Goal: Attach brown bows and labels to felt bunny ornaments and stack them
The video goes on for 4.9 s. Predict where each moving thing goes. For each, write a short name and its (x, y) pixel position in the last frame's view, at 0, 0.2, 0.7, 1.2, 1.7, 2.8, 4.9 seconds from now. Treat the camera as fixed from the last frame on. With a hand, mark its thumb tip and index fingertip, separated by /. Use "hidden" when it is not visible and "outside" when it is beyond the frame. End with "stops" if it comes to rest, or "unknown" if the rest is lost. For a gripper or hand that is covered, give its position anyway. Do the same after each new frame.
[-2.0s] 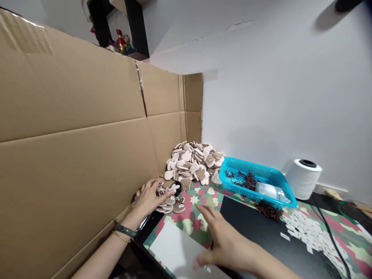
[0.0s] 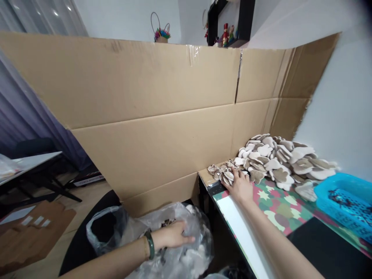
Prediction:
bunch of small felt bunny ornaments: (224, 174) (224, 173) (225, 173) (225, 173) (225, 173) (237, 173) hidden
clear plastic bag of felt ornaments: hidden (164, 243) (165, 244) (164, 244) (184, 221) (184, 221) (164, 247)
right hand: (224, 179)/(233, 167) (225, 179)/(233, 168) (225, 179)/(233, 168) (225, 179)/(233, 168) (224, 181)/(234, 166) (234, 178)/(237, 161) outside

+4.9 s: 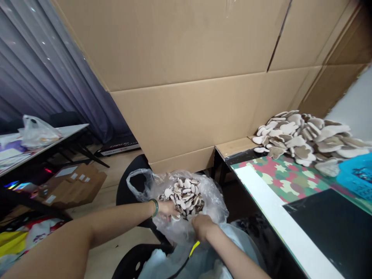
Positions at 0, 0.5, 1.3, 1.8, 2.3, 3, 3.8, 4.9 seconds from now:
clear plastic bag of felt ornaments: (183, 201) (181, 207) (210, 184) (210, 184) (210, 184) (210, 184) hidden hidden
small felt bunny ornament: hidden hidden (264, 146) (263, 136) (239, 145) hidden hidden hidden
handful of flat felt bunny cutouts: hidden hidden hidden hidden hidden hidden (295, 123) (316, 166)
left hand: (181, 196)/(180, 193) (183, 206)/(179, 201) (261, 152)/(255, 155) (261, 141)/(259, 139) (236, 149)/(238, 146) (245, 151)/(245, 150) (293, 127)/(295, 116) (323, 180)/(357, 164)
right hand: (195, 240)/(193, 235) (208, 235)/(211, 225) (249, 177)/(245, 176) (253, 180)/(247, 178) (254, 180)/(249, 179) (260, 183)/(254, 181) (301, 224)/(294, 219) (343, 236)/(330, 227)

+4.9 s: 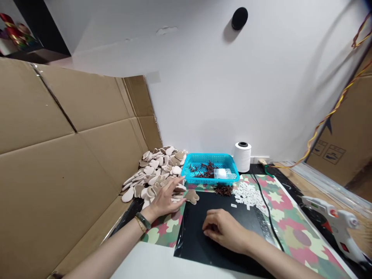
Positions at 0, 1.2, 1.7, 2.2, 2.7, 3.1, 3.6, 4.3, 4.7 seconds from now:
handful of flat felt bunny cutouts: (176, 191) (175, 197) stops
brown and cream felt bunny: hidden (209, 205) (231, 225) (236, 223) (232, 220) (230, 218) stops
left hand: (184, 198)/(186, 177) (172, 208)/(179, 184) (197, 213)/(199, 213) (234, 228)/(234, 229) (231, 225)/(236, 228) (231, 225)/(236, 227) (232, 225)/(236, 227) (228, 227)/(232, 227) (229, 227)/(233, 226)
right hand: (209, 233)/(204, 235) (210, 201)/(203, 195) (235, 220)/(228, 216) (249, 226)/(244, 229) (240, 226)/(236, 228) (239, 225)/(235, 228) (238, 224)/(236, 229) (235, 221)/(236, 229) (236, 222)/(237, 229)

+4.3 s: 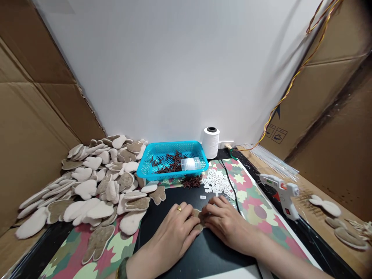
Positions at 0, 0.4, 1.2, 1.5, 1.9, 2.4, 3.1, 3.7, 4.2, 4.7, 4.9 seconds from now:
brown and cream felt bunny: (198, 219) (198, 219) (196, 221) (198, 223) (196, 222) (195, 223) (198, 220) (199, 221) (180, 184) (177, 176) (182, 196)
clear plastic container with thread spool: (191, 164) (191, 164) (191, 164) (191, 164) (191, 164) (191, 164) (191, 164) (189, 155) (186, 148) (190, 147) (189, 161)
left hand: (197, 228)/(201, 227) (198, 229)/(202, 225) (197, 226)/(195, 225) (200, 227)/(203, 221) (196, 224)/(201, 222) (196, 224)/(199, 225) (192, 223)/(194, 224) (192, 226)/(194, 224) (179, 187)/(181, 187) (174, 179)/(176, 178) (178, 196)/(181, 196)
right hand: (205, 220)/(205, 228) (205, 221)/(207, 229) (207, 222)/(209, 226) (207, 224)/(208, 226) (208, 222)/(208, 227) (207, 223)/(207, 226) (193, 161)/(200, 156) (182, 148)/(191, 150) (181, 141)/(192, 147) (183, 143)/(193, 146) (182, 156)/(193, 156)

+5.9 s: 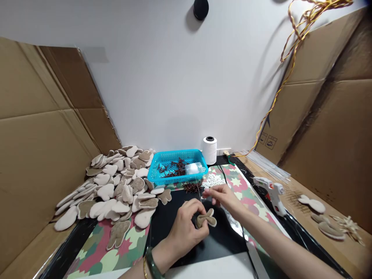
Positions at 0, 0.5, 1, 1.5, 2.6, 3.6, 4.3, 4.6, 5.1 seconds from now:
brown and cream felt bunny: (206, 219) (197, 225) (226, 225) (219, 224) (212, 217) (209, 219) (211, 217) (209, 213) (205, 214)
left hand: (202, 222)/(204, 220) (194, 226)/(197, 226) (228, 229)/(225, 231) (217, 226)/(221, 230) (208, 219)/(212, 223) (207, 221)/(210, 224) (207, 218)/(210, 220) (206, 214)/(208, 217) (207, 212)/(207, 213)
right hand: (203, 189)/(203, 197) (219, 206)/(214, 207) (236, 239)/(233, 244) (235, 251)/(230, 258) (216, 230)/(218, 241) (218, 221)/(214, 228) (210, 222)/(212, 231) (214, 229)/(210, 235) (211, 214)/(201, 189)

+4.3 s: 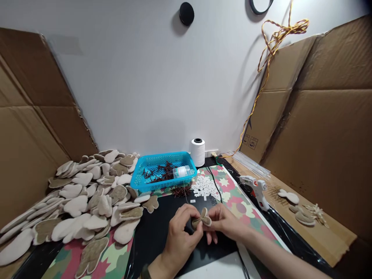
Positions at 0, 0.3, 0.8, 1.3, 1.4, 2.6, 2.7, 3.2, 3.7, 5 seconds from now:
brown and cream felt bunny: (202, 219) (199, 216) (196, 217) (188, 207) (188, 208) (190, 205) (190, 204) (189, 205) (191, 208) (188, 210)
left hand: (197, 221)/(200, 223) (196, 217)/(198, 220) (197, 215)/(198, 216) (186, 206)/(189, 203) (187, 209)/(190, 207) (190, 205)/(188, 208) (190, 206)/(188, 208) (188, 206)/(186, 208) (190, 210)/(191, 212) (188, 198)/(187, 202)
right hand: (201, 225)/(203, 234) (204, 232)/(201, 238) (201, 217)/(190, 191) (200, 210)/(199, 215) (197, 208)/(199, 214) (191, 207)/(194, 210) (191, 207)/(195, 210) (185, 204)/(188, 205) (190, 185)/(189, 183) (187, 215)/(189, 207)

